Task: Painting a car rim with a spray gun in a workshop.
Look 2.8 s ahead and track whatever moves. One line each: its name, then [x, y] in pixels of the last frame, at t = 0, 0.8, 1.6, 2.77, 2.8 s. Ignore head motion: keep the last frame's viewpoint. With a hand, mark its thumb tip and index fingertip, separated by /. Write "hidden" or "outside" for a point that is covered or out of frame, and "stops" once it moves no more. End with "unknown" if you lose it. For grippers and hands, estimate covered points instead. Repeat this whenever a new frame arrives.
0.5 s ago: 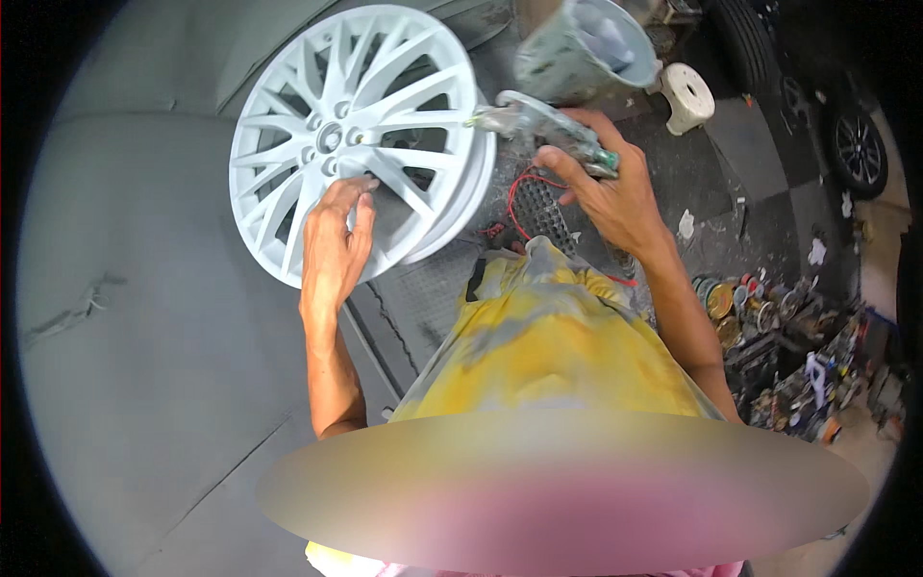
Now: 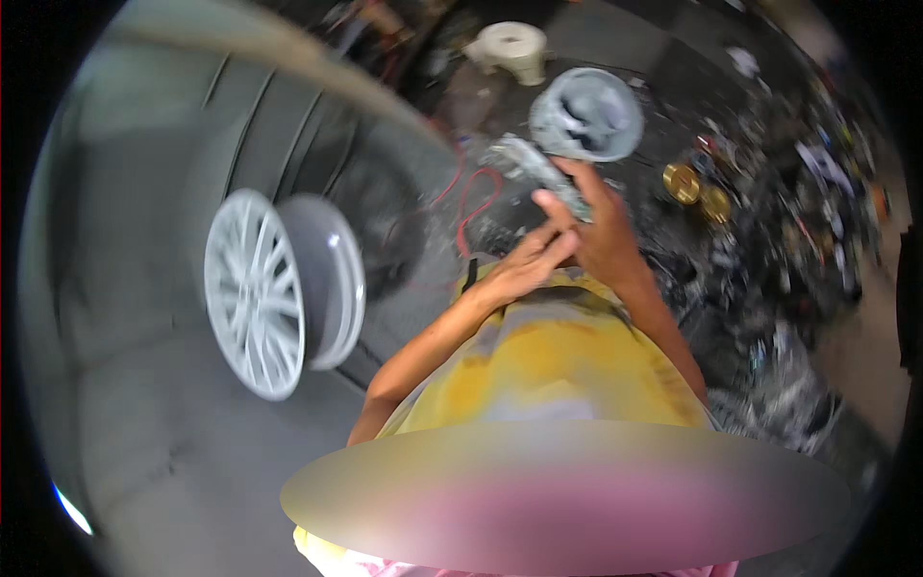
spray gun with paint cup: [551, 162] [598, 41] [648, 34] [669, 86] [670, 86]
red air hose: [464, 224] [549, 59] [609, 32] [633, 83] [634, 84]
left hand: [570, 239]/[579, 223] [585, 43]/[618, 86] [638, 24]/[651, 62] [661, 79]/[665, 105] [662, 79]/[666, 105]
right hand: [541, 199]/[552, 165] [650, 110]/[661, 99] [723, 131]/[728, 129] [723, 175]/[726, 180] [722, 171]/[725, 176]

